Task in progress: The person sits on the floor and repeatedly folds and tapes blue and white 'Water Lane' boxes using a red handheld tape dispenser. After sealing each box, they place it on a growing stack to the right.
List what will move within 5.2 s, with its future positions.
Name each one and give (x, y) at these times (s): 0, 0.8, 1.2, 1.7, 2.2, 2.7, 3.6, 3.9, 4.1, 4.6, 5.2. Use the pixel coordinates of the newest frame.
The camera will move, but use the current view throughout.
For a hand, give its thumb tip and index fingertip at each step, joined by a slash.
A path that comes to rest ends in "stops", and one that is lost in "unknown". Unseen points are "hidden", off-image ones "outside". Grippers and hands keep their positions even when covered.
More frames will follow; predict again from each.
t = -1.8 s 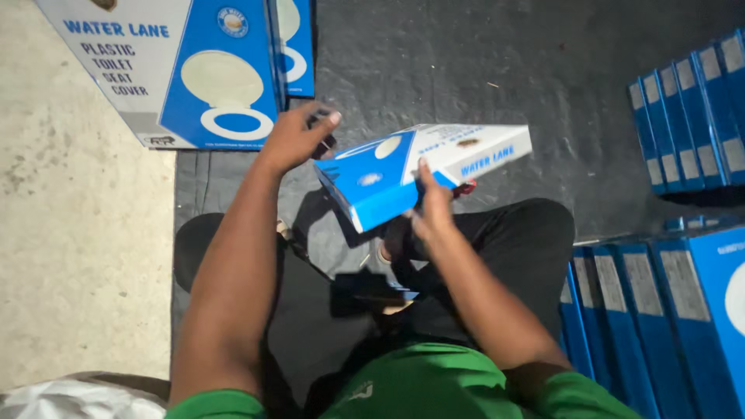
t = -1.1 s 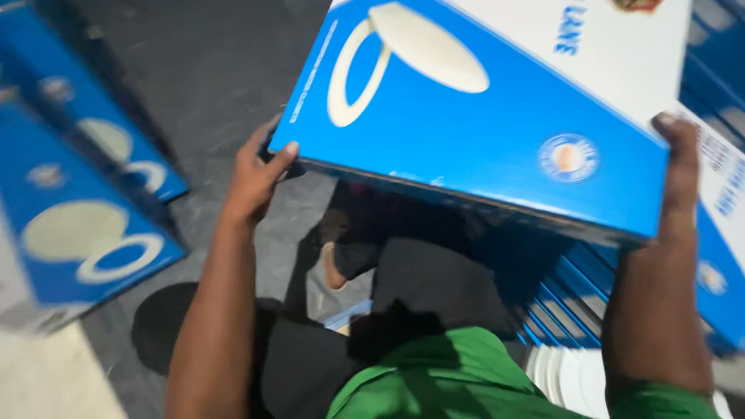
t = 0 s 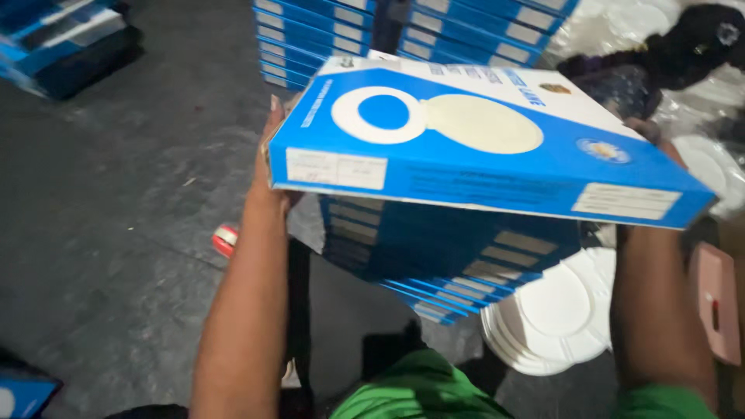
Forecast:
blue and white Water Lane box: (477, 134) (469, 147) (470, 142) (468, 159) (352, 168) hidden hidden hidden hidden hidden hidden
left hand: (276, 105)/(316, 103) (340, 111)/(334, 117) (317, 144)/(325, 131) (296, 149)/(316, 132) (157, 329)/(147, 327) outside outside outside/(65, 401) (120, 407)/(95, 385) outside outside
right hand: (636, 142)/(641, 117) (595, 171)/(598, 147) (606, 192)/(606, 164) (614, 199)/(615, 171) (335, 217)/(331, 197) outside outside (136, 382)/(87, 358) (174, 320)/(142, 299) (121, 284)/(116, 244) (144, 280)/(129, 254)

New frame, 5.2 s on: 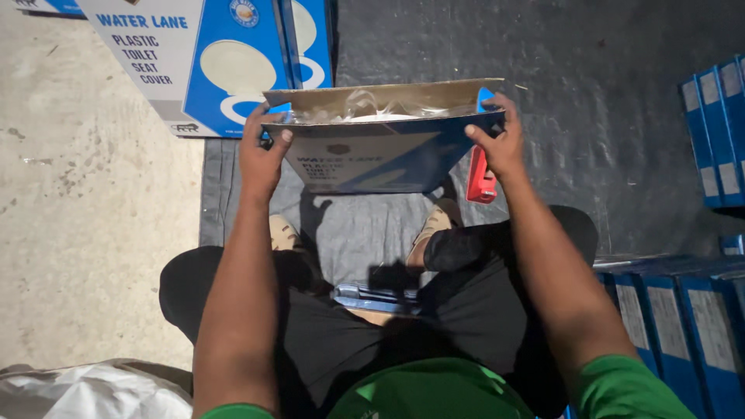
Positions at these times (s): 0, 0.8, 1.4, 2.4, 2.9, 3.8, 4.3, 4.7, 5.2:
left hand: (292, 129)/(277, 111) (299, 122)/(274, 113) (303, 122)/(264, 118) (326, 140)/(315, 102) (340, 149)/(345, 107) (421, 145)/(434, 103) (425, 137)/(445, 106) (416, 148)/(439, 113) (417, 146)/(438, 113)
right hand: (465, 129)/(484, 103) (470, 125)/(488, 115) (460, 117)/(496, 119) (413, 113)/(427, 94) (394, 148)/(402, 103) (449, 143)/(451, 99) (516, 162)/(515, 173) (484, 185)/(486, 193) (483, 195)/(486, 208)

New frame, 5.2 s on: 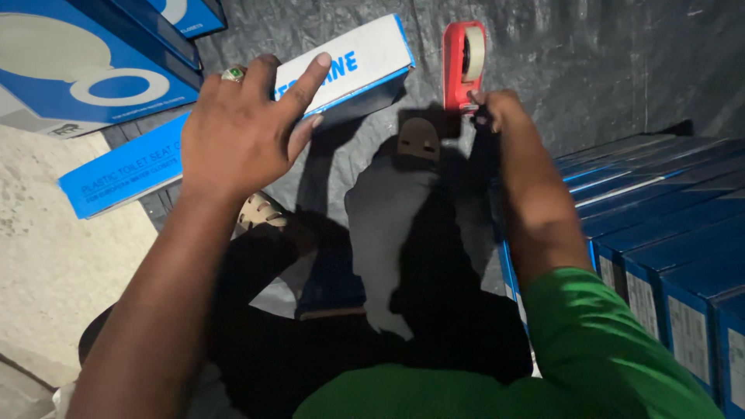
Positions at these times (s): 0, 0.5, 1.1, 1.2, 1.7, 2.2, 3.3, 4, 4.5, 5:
blue and white Water Lane box: (244, 122) (247, 121) (250, 123) (251, 122) (237, 124) (248, 130) (268, 134) (263, 127) (269, 71) (288, 64)
left hand: (315, 119)/(325, 58) (314, 121)/(324, 58) (311, 121)/(320, 58) (312, 122)/(328, 62) (330, 117)/(341, 65) (350, 118)/(355, 74) (358, 129)/(366, 87) (350, 128)/(340, 84) (220, 143)/(187, 89) (216, 164)/(190, 120)
right hand: (464, 91)/(472, 106) (470, 103)/(471, 103) (468, 110)/(468, 112) (467, 106)/(464, 110) (482, 85)/(478, 95) (420, 90)/(420, 96) (394, 95)/(413, 34) (400, 87)/(397, 14) outside (471, 98)/(483, 90)

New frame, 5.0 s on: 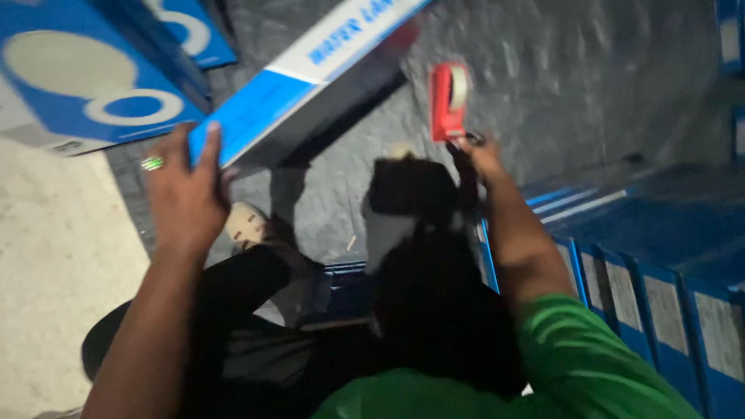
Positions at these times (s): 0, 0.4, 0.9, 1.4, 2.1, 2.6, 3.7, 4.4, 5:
blue and white Water Lane box: (309, 87) (311, 90) (304, 89) (296, 96) (311, 80) (310, 77) (333, 69) (332, 83) (379, 148)
left hand: (234, 172)/(220, 129) (224, 182)/(204, 144) (225, 177)/(203, 143) (220, 178)/(204, 145) (249, 162)/(239, 126) (256, 137)/(251, 113) (280, 93)/(249, 73) (265, 98)/(251, 96) (167, 141)/(160, 152)
right hand: (456, 133)/(466, 127) (444, 130)/(453, 128) (446, 125)/(447, 139) (450, 142)/(448, 145) (438, 69)/(436, 63) (303, 88)/(312, 103) (301, 116)/(340, 77) (293, 98)/(336, 38) (362, 170)/(399, 152)

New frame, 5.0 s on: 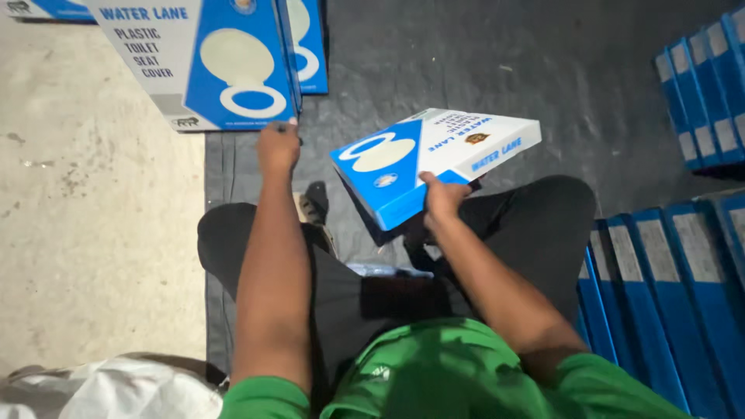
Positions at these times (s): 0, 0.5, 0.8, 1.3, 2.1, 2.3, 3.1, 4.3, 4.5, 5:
blue and white Water Lane box: (433, 161) (624, 56) outside outside outside hidden hidden hidden hidden hidden
blue and white Water Lane box: (192, 58) (192, 58) (192, 58) (192, 58) (192, 58) (192, 58) (184, 26) (417, 112) (401, 105) (373, 95)
left hand: (296, 110)/(280, 123) (387, 39)/(375, 22) outside/(716, 41) outside (544, 156)/(536, 131) (427, 148)/(415, 132) (279, 89)/(254, 90) (352, 131)/(339, 100) (319, 103)/(294, 70) (286, 96)/(256, 87)
right hand: (422, 168)/(449, 164) outside outside outside outside (607, 217)/(614, 202) outside (444, 109)/(444, 104) (416, 116)/(417, 115) (419, 103)/(437, 70)

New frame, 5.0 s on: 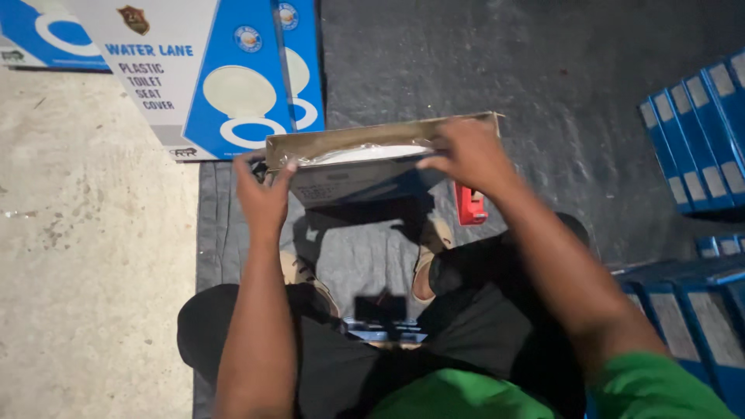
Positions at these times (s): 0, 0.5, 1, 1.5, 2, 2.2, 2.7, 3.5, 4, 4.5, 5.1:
blue and white Water Lane box: (378, 163) (377, 158) (373, 161) (383, 179) (380, 178) (382, 177) (383, 188) (365, 181) (354, 160) (342, 163) (340, 165)
left hand: (292, 164)/(261, 154) (298, 167)/(280, 148) (296, 156)/(278, 142) (303, 170)/(280, 166) (317, 165)/(284, 123) (323, 152)/(317, 146) (329, 185)/(343, 154) (391, 181)/(400, 147) (392, 158)/(411, 133) (384, 155)/(401, 129) (388, 154)/(403, 127)
right hand: (423, 170)/(440, 139) (466, 146)/(489, 117) (463, 137)/(470, 119) (464, 154)/(475, 144) (437, 157)/(449, 119) (407, 162)/(417, 141) (404, 190)/(405, 147) (437, 173)/(431, 137) (502, 178)/(516, 172) (467, 216)/(471, 213) (470, 217)/(471, 227)

